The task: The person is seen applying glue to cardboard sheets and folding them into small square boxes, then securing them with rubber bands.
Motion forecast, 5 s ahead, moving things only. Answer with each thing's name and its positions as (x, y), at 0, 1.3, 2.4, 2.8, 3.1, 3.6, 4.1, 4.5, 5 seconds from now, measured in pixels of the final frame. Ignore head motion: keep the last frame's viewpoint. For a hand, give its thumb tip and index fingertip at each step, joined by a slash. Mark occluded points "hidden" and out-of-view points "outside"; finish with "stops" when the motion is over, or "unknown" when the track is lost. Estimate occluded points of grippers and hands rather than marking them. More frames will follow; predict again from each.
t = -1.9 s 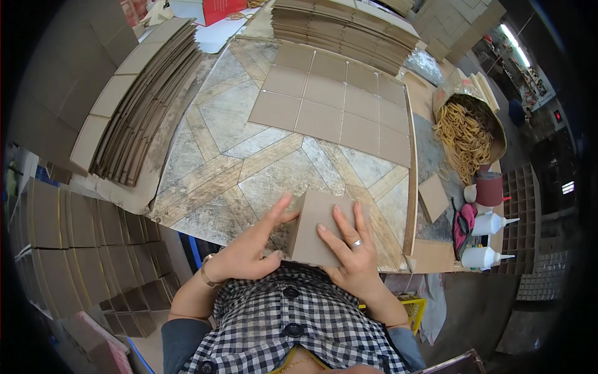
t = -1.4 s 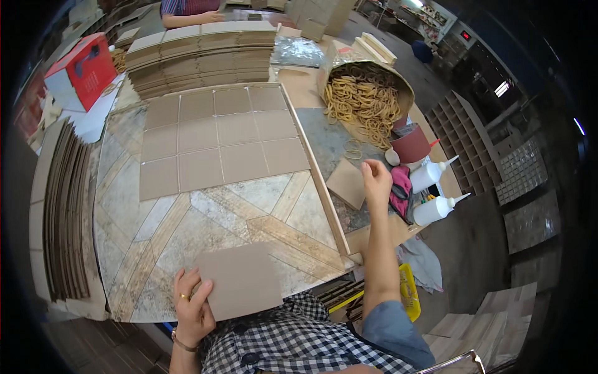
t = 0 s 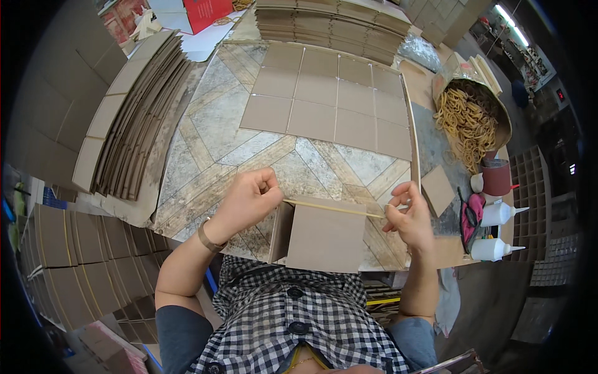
small square cardboard box: (320, 234) (322, 229) (333, 213) (333, 216) (333, 216) (333, 216) (333, 216) (334, 206) (335, 204)
yellow rubber band: (335, 209) (323, 193) hidden hidden hidden hidden hidden hidden hidden
yellow rubber band: hidden hidden (449, 156) (449, 148) (339, 205) (311, 277) (314, 244) (326, 229) (340, 172)
left hand: (277, 190)/(274, 198) (280, 197)/(289, 184) (277, 233)/(275, 210) (258, 223)/(251, 193) (324, 214)/(340, 181) (290, 286)/(290, 283) (249, 218)/(261, 196) (278, 218)/(308, 174) (299, 168)/(316, 158)
right hand: (387, 208)/(392, 194) (364, 197)/(353, 192) (447, 158)/(451, 161) (444, 149)/(447, 152) (351, 201)/(357, 199) (328, 275)/(328, 269) (357, 260)/(357, 252) (372, 232)/(378, 189) (379, 181)/(368, 175)

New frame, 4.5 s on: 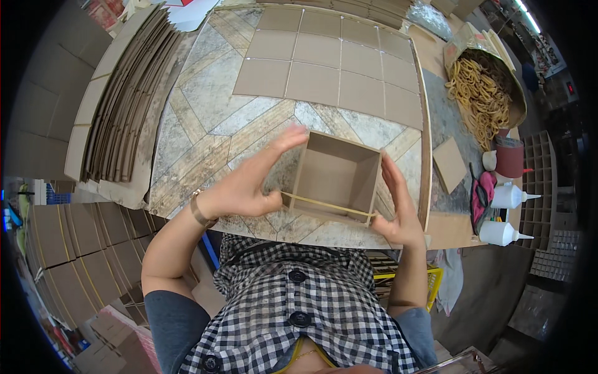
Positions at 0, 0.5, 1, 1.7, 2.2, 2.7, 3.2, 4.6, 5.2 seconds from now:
small square cardboard box: (336, 180) (337, 176) (286, 183) (178, 316) (176, 307) (186, 308) (173, 307) hidden hidden
square cardboard base piece: (449, 165) (449, 165) (449, 165) (449, 165) (449, 165) (449, 165) hidden (444, 160) (408, 190)
yellow rubber band: (327, 205) (343, 140) hidden hidden hidden hidden hidden hidden hidden
left hand: (273, 194)/(305, 143) (296, 136)/(315, 125) (318, 237)/(309, 209) (187, 317)/(185, 319) (186, 303)/(185, 305) (185, 301)/(177, 297) (185, 303)/(183, 304) (248, 99)/(251, 87) (241, 68)/(253, 66)
right hand: (379, 208)/(386, 161) (386, 151)/(374, 144) (329, 215)/(346, 167) (266, 232)/(263, 219) (279, 226)/(275, 219) (287, 227)/(283, 221) (331, 202)/(326, 197) (431, 173)/(455, 147) (417, 201)/(413, 191)

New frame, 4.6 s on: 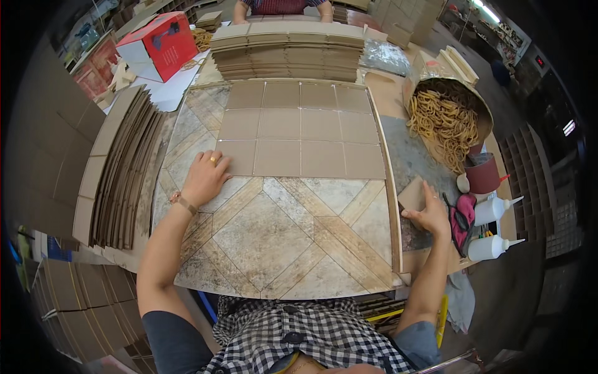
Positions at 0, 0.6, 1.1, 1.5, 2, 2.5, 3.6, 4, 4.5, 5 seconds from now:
scored cardboard box blank: (300, 159) (302, 153) (246, 274) (247, 286) (244, 289) (226, 300) (291, 282) (301, 276) stops
square cardboard base piece: (416, 198) (374, 242) (268, 279) (195, 289) (192, 293) (191, 282) (234, 273) (245, 269) (240, 270) (240, 273)
left hand: (227, 175)/(228, 164) (218, 147)/(229, 143) (187, 283)/(190, 271) (196, 295)/(199, 285) (196, 296)/(199, 284) (226, 308)/(190, 282) (247, 299)/(230, 259) (276, 286)/(253, 246) stops
right hand: (405, 214)/(427, 182) (384, 247)/(378, 239) (328, 267)/(310, 259) (249, 275)/(238, 272) (250, 288)/(237, 282) (241, 265)/(237, 263) (365, 292)/(363, 287) (323, 296)/(324, 285) (320, 293)/(325, 276) (327, 295)/(323, 281)

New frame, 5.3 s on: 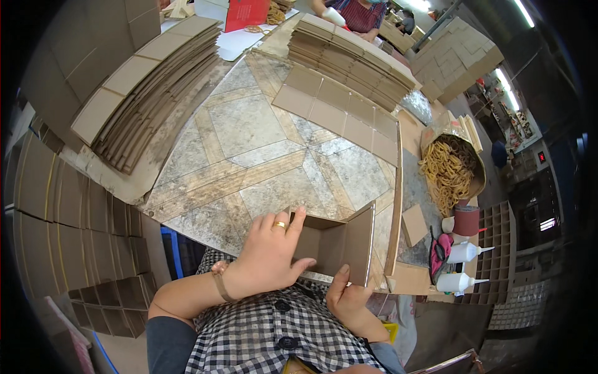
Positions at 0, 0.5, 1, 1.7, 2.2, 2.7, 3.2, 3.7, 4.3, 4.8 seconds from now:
scored cardboard box blank: (332, 249) (313, 243) (318, 243) (348, 242) (333, 251) (333, 251) (333, 251) (319, 248) (319, 245) (312, 249)
square cardboard base piece: (320, 223) hidden hidden hidden hidden hidden hidden hidden (311, 245) (303, 250)
yellow rubber band: hidden hidden hidden (427, 199) (320, 211) (309, 215) (321, 210) (319, 228) (314, 216) hidden
left hand: (306, 263)/(302, 207) (265, 261)/(294, 233) (271, 272)/(287, 240) (286, 257)/(289, 233) (303, 223)/(309, 196) (299, 216)/(297, 214) (269, 195)/(273, 192) (285, 213)/(287, 212) (280, 210)/(289, 187) (273, 233)/(279, 203)
right hand: (344, 268)/(352, 249) (306, 280)/(313, 252) (386, 246)/(390, 230) (428, 200)/(429, 205) (328, 214)/(331, 202) (321, 213)/(321, 198) (367, 213)/(370, 204) (340, 229)/(338, 224) (350, 233)/(343, 215) (332, 275)/(333, 259)

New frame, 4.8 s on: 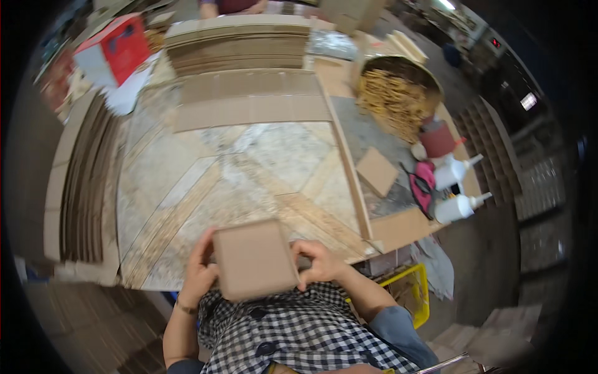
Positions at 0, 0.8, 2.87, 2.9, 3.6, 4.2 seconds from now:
scored cardboard box blank: (255, 260) (258, 235) (237, 233) (231, 231) (234, 243) outside
square cardboard base piece: (255, 260) hidden (245, 235) (242, 234) hidden hidden
bunch of yellow rubber bands: (394, 103) (395, 100) (376, 117) stops
left hand: (222, 256)/(214, 225) (226, 253)/(204, 224) (199, 256)/(194, 211) (202, 255)/(198, 208) (222, 260)/(207, 231) outside
right hand: (293, 274)/(292, 255) (368, 101)/(386, 83) (294, 230)/(281, 202) (290, 226)/(276, 198) (271, 236)/(262, 199) (233, 250)/(231, 246)

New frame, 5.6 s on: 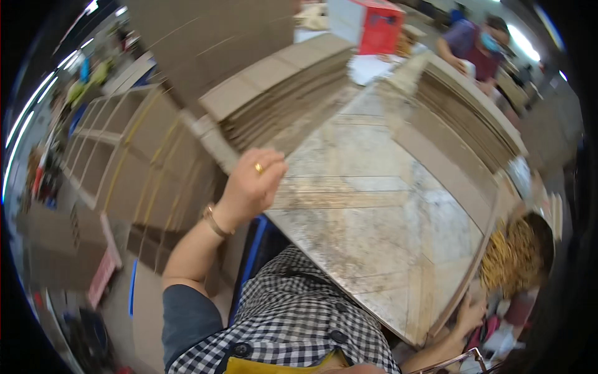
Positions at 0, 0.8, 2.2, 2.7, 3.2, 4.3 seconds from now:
scored cardboard box blank: (448, 170) (445, 178) (332, 261) (329, 259) (330, 261) (352, 274)
square cardboard base piece: hidden (468, 301) (323, 237) (323, 234) (328, 232) (348, 238)
left hand: (283, 173)/(287, 166) (400, 154)/(394, 146) (269, 240)/(279, 236) (270, 240)/(277, 235) (270, 239)/(278, 235) (310, 268)/(337, 227)
right hand: (467, 297)/(482, 297) (469, 302)/(485, 294) (341, 255)/(335, 243) (342, 250)/(337, 239) (342, 241)/(343, 234) (363, 325)/(365, 329)

